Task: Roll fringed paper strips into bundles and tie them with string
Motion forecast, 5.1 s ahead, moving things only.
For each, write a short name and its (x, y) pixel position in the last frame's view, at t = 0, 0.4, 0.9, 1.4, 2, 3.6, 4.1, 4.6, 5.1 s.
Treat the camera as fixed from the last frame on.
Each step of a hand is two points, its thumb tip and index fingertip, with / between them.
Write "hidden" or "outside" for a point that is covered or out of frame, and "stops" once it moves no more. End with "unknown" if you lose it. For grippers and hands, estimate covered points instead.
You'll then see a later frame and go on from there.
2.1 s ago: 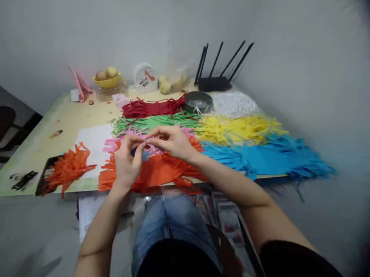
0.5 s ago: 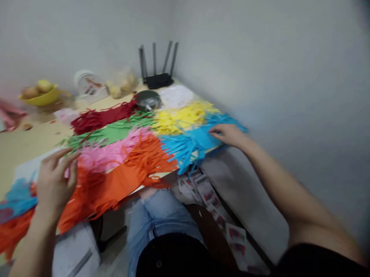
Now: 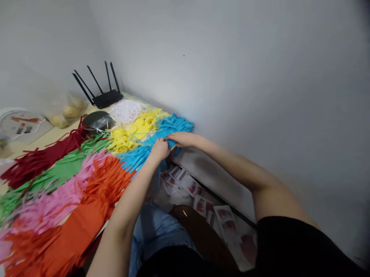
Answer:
blue fringed paper strip: (157, 139) (164, 137) (165, 137) (165, 136) (166, 136) outside (8, 231) (16, 229) (24, 246)
left hand: (170, 148)/(169, 146) (171, 149)/(166, 143) (169, 146)/(167, 146) (166, 145)/(167, 146) (170, 144)/(167, 144) (13, 172)/(4, 168) outside outside outside
right hand: (176, 144)/(168, 142) (175, 140)/(173, 139) (176, 140)/(174, 138) (175, 140)/(172, 139) (175, 141)/(174, 139) (153, 130)/(153, 131) (9, 230)/outside (8, 238)/(10, 225) (39, 234)/(37, 236)

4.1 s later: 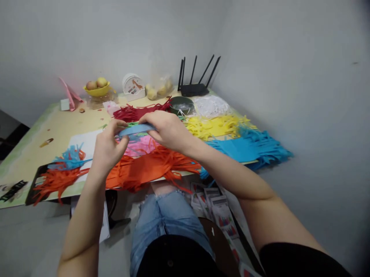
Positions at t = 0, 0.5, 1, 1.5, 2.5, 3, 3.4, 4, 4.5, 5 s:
blue fringed paper strip: (135, 131) (143, 131) (151, 141) (149, 142) (143, 153) (146, 149) (146, 152) stops
left hand: (126, 136)/(128, 132) (124, 136)/(123, 132) (123, 152)/(133, 147) (133, 148)/(134, 149) (136, 154)/(126, 160) (129, 154)/(129, 152) (128, 157)/(127, 159) (135, 156)/(133, 154) (132, 156)/(130, 161) (136, 157)/(134, 155)
right hand: (146, 128)/(140, 126) (157, 129)/(155, 124) (174, 137)/(163, 139) (157, 155)/(154, 142) (155, 155)/(164, 154) (163, 147)/(160, 145) (169, 152)/(162, 157) (163, 149)/(160, 150) (161, 151)/(156, 150) (161, 150)/(156, 150)

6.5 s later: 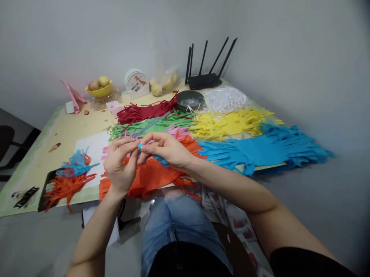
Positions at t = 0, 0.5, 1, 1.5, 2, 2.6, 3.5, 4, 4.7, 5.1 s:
blue fringed paper strip: (142, 146) (138, 126) (128, 143) (139, 144) (144, 162) (137, 168) (134, 171) (137, 173) (138, 167) (139, 167)
short white string tie: hidden hidden hidden (177, 92) (142, 146) (135, 154) (132, 161) (132, 161) (132, 155) (134, 155)
left hand: (136, 148)/(138, 145) (127, 117)/(128, 119) (118, 125)/(118, 129) (134, 126)/(134, 131) (145, 146)/(141, 150) (135, 157)/(135, 159) (132, 165)/(129, 164) (132, 163)/(129, 162) (132, 157)/(128, 159) (134, 157)/(130, 157)
right hand: (139, 148)/(140, 149) (137, 116)/(135, 117) (176, 100)/(178, 97) (178, 93)/(175, 94) (144, 148)/(140, 149) (137, 153)/(135, 154) (132, 164)/(132, 159) (133, 160)/(133, 161) (133, 151)/(132, 155) (134, 149)/(136, 153)

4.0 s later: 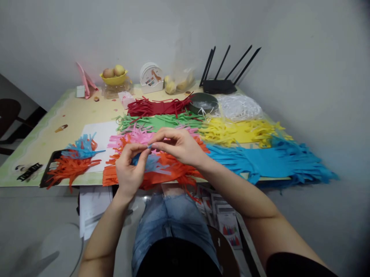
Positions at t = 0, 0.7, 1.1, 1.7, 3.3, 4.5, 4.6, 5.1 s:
blue fringed paper strip: (150, 161) (152, 155) (153, 156) (150, 154) (51, 134) (76, 147) stops
left hand: (147, 150)/(145, 149) (149, 144)/(144, 145) (150, 144)/(146, 144) (148, 142)/(145, 140) (85, 137)/(87, 135) (161, 112)/(160, 110) (161, 113)/(160, 111) (160, 109)/(160, 110)
right hand: (151, 147)/(150, 148) (152, 138)/(150, 142) (155, 136)/(154, 140) (183, 100)/(183, 101) (185, 138)/(180, 135) (167, 111)/(169, 108) (166, 111)/(168, 108) (172, 108)/(170, 108)

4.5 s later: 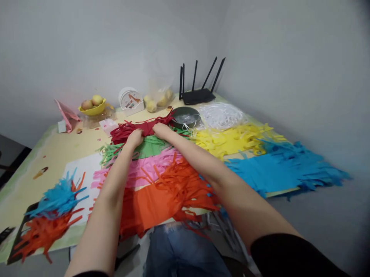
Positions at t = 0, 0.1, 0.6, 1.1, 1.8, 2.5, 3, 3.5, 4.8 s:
red fringed paper strip: (145, 128) (145, 128) (145, 128) (145, 126) (81, 114) (128, 171) (139, 194) (141, 197) (149, 206)
left hand: (146, 136)/(145, 134) (147, 136)/(146, 134) (145, 133)/(145, 133) (140, 127)/(141, 127) (53, 111)/(55, 109) (106, 184)/(105, 189) (98, 215)/(104, 208) (114, 220)/(104, 219) (132, 225)/(130, 215)
right hand: (151, 135)/(153, 131) (151, 135)/(153, 131) (156, 130)/(155, 130) (146, 134)/(147, 133) (155, 116)/(153, 121) (148, 169)/(138, 167) (172, 203)/(162, 207) (172, 213)/(171, 210) (158, 208)/(174, 211)

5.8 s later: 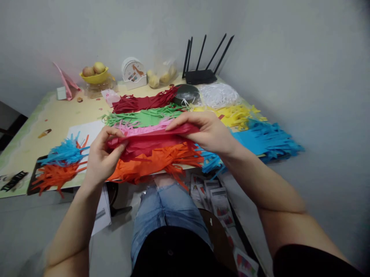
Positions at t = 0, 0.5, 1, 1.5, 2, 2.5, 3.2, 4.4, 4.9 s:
red fringed paper strip: (151, 139) (151, 141) (153, 141) (151, 141) (146, 141) (150, 140) (149, 145) (151, 139) (147, 117)
left hand: (125, 143)/(124, 137) (126, 150)/(126, 157) (134, 149)/(123, 159) (134, 145)/(132, 143) (130, 145)/(129, 153) (134, 146)/(134, 144) (131, 153)/(137, 155) (139, 134)/(141, 132) (123, 103)/(124, 107)
right hand: (176, 134)/(167, 133) (176, 136)/(183, 145) (173, 140)/(177, 143) (169, 135)/(167, 134) (169, 137)/(164, 143) (165, 138)/(162, 138) (169, 140)/(164, 142) (144, 137)/(142, 137) (153, 90)/(150, 95)

